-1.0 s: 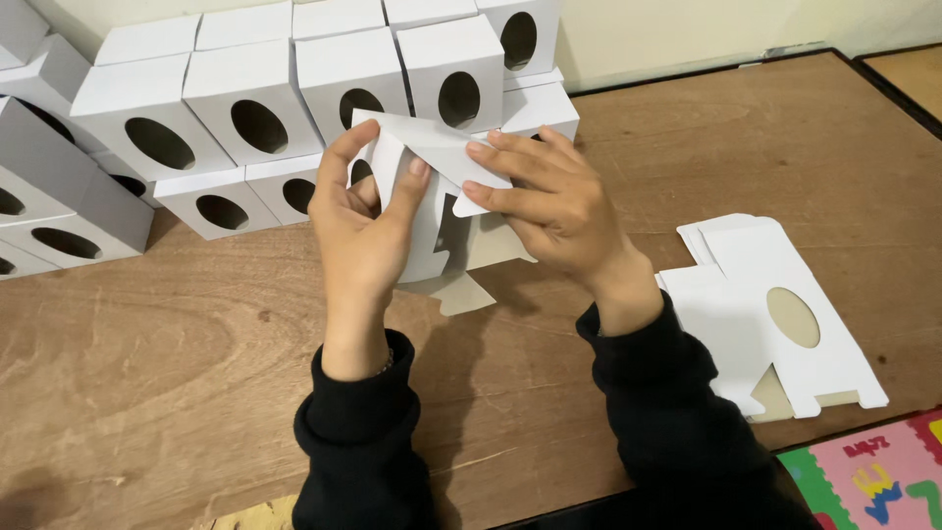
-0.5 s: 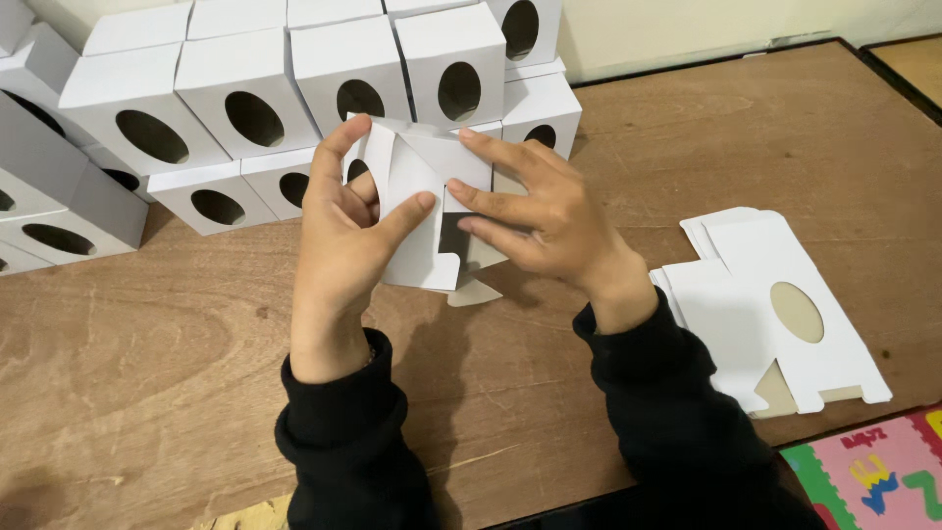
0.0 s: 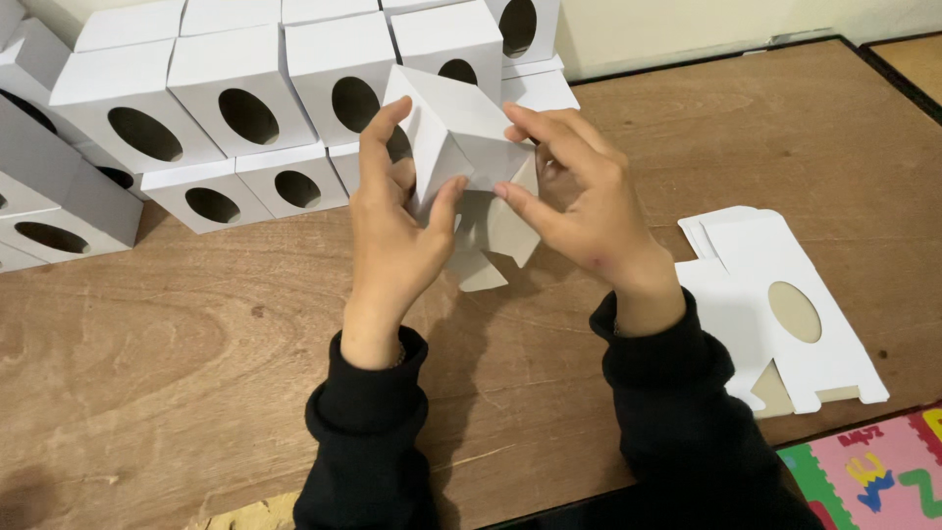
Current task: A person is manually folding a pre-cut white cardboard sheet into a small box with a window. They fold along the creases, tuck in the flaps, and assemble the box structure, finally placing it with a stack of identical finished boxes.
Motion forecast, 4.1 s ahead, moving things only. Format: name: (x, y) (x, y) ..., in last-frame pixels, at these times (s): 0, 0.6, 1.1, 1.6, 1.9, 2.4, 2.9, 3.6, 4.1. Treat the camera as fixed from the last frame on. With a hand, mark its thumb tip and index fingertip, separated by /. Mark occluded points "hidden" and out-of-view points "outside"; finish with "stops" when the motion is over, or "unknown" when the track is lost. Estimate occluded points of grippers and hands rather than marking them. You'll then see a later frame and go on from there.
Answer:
white cardboard box with oval window: (461, 165) (439, 175) (449, 157) (456, 158) (450, 154) (449, 153) (484, 153) (477, 175) (454, 142)
left hand: (456, 180)/(411, 108) (391, 152)/(332, 119) (458, 200)/(412, 100) (451, 205)/(442, 122) (456, 198)/(434, 110) (445, 215)/(401, 100) (479, 213)/(406, 97) (470, 193)/(409, 101) (480, 176)/(394, 93)
right hand: (498, 185)/(508, 108) (537, 262)/(474, 234) (495, 193)/(489, 184) (477, 224)/(476, 187) (479, 236)/(476, 181) (495, 212)/(499, 212) (643, 114)/(619, 35) (527, 176)/(499, 164) (522, 164)/(522, 90)

